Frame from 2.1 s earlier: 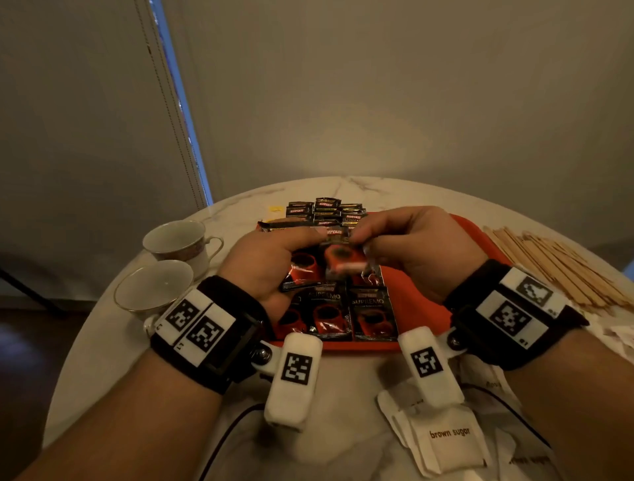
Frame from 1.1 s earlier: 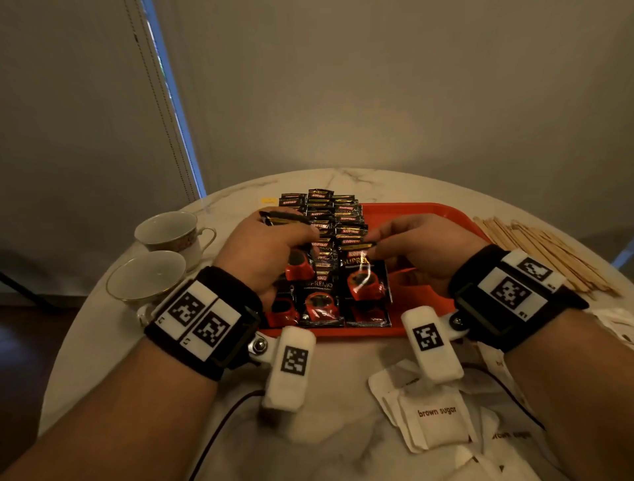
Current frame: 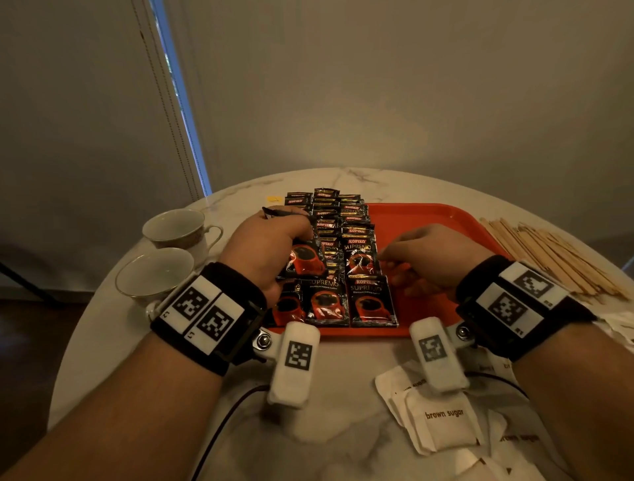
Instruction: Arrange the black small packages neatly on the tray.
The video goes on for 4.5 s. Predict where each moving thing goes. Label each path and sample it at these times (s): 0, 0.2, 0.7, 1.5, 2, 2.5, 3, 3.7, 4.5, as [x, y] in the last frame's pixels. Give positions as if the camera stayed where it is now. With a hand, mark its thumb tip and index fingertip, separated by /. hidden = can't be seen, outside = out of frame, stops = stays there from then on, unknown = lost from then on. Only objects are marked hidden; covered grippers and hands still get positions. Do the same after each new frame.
black coffee sachet: [304, 258] [329, 261] [353, 251] [366, 272] [369, 272] [369, 272] [369, 272] hidden hidden
black coffee sachet: hidden hidden hidden [303, 261] [328, 265] [358, 260] [375, 297] stops
bunch of black coffee sachets: [292, 243] [300, 244] [310, 254] [292, 241] [298, 238] [299, 256] [302, 245] [337, 232] [328, 233]
left hand: [318, 231]/[317, 218] [338, 244]/[325, 220] [347, 246]/[335, 226] [320, 231]/[321, 215] [338, 242]/[325, 221] [309, 223]/[317, 215] [302, 224]/[314, 220] [348, 237]/[348, 226] [318, 229]/[312, 210]
right hand: [377, 252]/[381, 262] [358, 239]/[356, 244] [362, 224]/[358, 229] [381, 252]/[375, 249] [357, 229]/[356, 228] [373, 254]/[376, 252] [388, 287]/[391, 284] [356, 232]/[356, 227] [356, 240]/[349, 232]

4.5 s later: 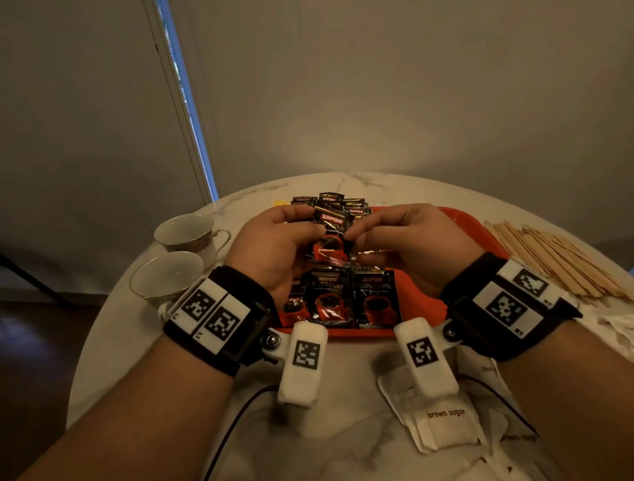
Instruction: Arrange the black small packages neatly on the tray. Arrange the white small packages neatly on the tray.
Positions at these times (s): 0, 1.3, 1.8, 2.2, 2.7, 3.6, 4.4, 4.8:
bunch of black coffee sachets: [331, 236] [327, 303] [331, 299] stops
pile of white sugar packets: [466, 417] [466, 417] [466, 417] [466, 417] [466, 417] [466, 417] [556, 416] [549, 394]
left hand: [321, 232]/[315, 213] [326, 303]/[329, 282] [333, 319]/[332, 308] [331, 315]/[331, 297] [328, 309]/[330, 289] [313, 226]/[309, 218] outside/[543, 392] outside/[573, 364]
right hand: [358, 242]/[351, 235] [381, 228]/[380, 228] [393, 250]/[379, 262] [399, 240]/[381, 256] [392, 204]/[378, 229] [377, 161]/[367, 189] [539, 293]/[522, 276] outside/[585, 320]

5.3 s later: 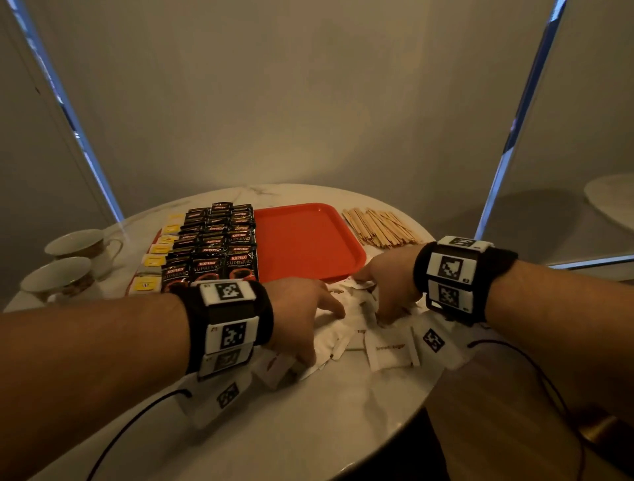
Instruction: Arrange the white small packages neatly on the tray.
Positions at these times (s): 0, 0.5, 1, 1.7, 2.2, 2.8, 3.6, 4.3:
pile of white sugar packets: [347, 332] [262, 352] [306, 319] [260, 354] [254, 369] [257, 372] [238, 391] [256, 385]
left hand: [317, 358]/[351, 312] [233, 390]/[263, 331] [348, 414]/[393, 383] [220, 376]/[256, 298] [205, 367]/[229, 311] [187, 311]/[189, 300] [163, 352]/[176, 332] [182, 406]/[194, 325]
right hand: [378, 321]/[358, 288] [290, 345]/[287, 314] [368, 272]/[382, 265] [299, 329]/[285, 299] [270, 310]/[250, 298] [282, 278]/[285, 278] [171, 430]/[212, 361] [194, 350]/[193, 320]

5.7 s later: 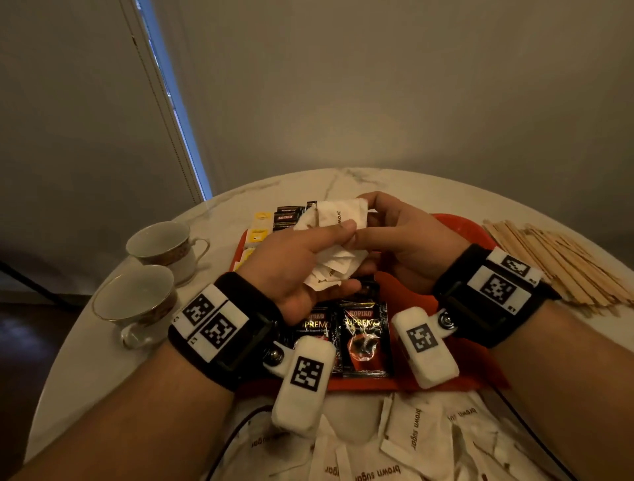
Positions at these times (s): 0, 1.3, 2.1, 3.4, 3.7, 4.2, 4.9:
handful of white sugar packets: [332, 248] [290, 229] [293, 234] [287, 230] [285, 224] [279, 223] [280, 224]
white sugar packet: [343, 214] [383, 195] [375, 222] hidden hidden [371, 216] [371, 216]
white sugar packet: hidden hidden hidden [331, 226] [338, 221] [356, 197] [381, 228]
left hand: [355, 225]/[360, 227] [306, 213]/[306, 213] [299, 235]/[306, 217] [314, 208]/[312, 210] [324, 235]/[312, 213] [312, 225]/[311, 223] [311, 228]/[309, 226]
right hand: [343, 243]/[344, 214] [389, 206]/[397, 198] [391, 227]/[389, 230] [342, 224]/[343, 227] [324, 225]/[333, 225] [368, 206]/[373, 201] [407, 220]/[404, 212]

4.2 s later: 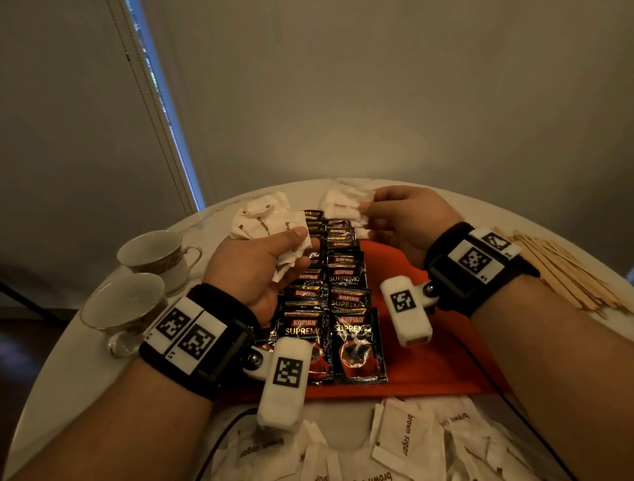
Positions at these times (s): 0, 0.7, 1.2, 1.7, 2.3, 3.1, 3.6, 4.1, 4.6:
handful of white sugar packets: [271, 228] [272, 229] [273, 230] [291, 239] [288, 245] [280, 244] [278, 243] [293, 248] [292, 253]
white sugar packet: [347, 202] [373, 234] [367, 230] [363, 226] stops
white sugar packet: hidden hidden hidden hidden [314, 221] [380, 226] [371, 234] [360, 236] [360, 236]
white sugar packet: hidden hidden hidden hidden hidden hidden hidden [305, 234] [341, 208]
left hand: [304, 230]/[302, 228] [303, 233]/[301, 231] [303, 234]/[301, 231] [312, 234]/[312, 229] [316, 228]/[315, 229] [282, 212]/[300, 222] [277, 221]/[293, 224] [306, 244]/[318, 238] [303, 244]/[308, 232]
right hand: [359, 212]/[364, 206] [399, 226]/[396, 219] [384, 234]/[385, 237] [356, 213]/[354, 220] [323, 225]/[322, 223] [399, 230]/[398, 232] [394, 231]/[392, 234] [351, 215]/[348, 222] [340, 198]/[341, 194]

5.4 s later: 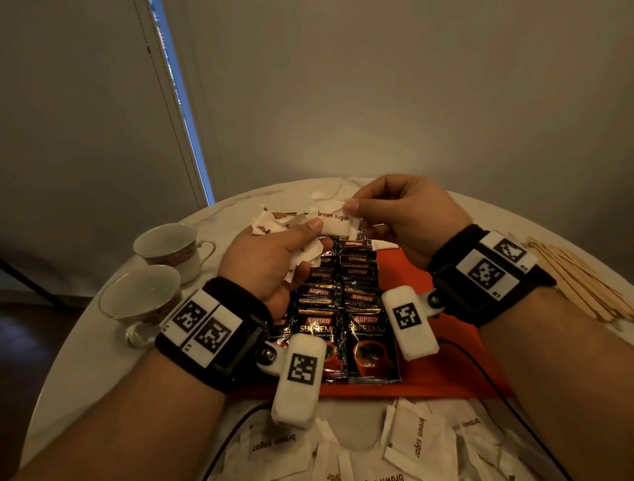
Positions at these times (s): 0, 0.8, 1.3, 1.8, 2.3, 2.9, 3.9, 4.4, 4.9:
handful of white sugar packets: [289, 241] [292, 240] [296, 242] [300, 241] [285, 220] [292, 234] [296, 239] [299, 238] [308, 232]
white sugar packet: [336, 219] [389, 241] [386, 239] [386, 239] [386, 239] [386, 239] [386, 239] [386, 239] hidden
white sugar packet: hidden hidden hidden hidden [329, 231] [341, 232] [393, 242] [391, 249] [387, 252]
white sugar packet: hidden hidden hidden hidden hidden hidden [304, 248] [305, 246] [334, 230]
left hand: [317, 220]/[310, 218] [301, 234]/[309, 226] [299, 245]/[314, 229] [308, 234]/[320, 224] [299, 220]/[307, 205] [330, 245]/[320, 223] [300, 237]/[297, 224] [299, 241]/[302, 224] [327, 233]/[318, 221]
right hand: [347, 208]/[354, 205] [404, 244]/[406, 244] [406, 235]/[406, 239] [357, 223]/[361, 234] [338, 239]/[349, 238] [332, 230]/[335, 226] [406, 247]/[405, 242] [403, 238]/[407, 243] [342, 216]/[343, 227]

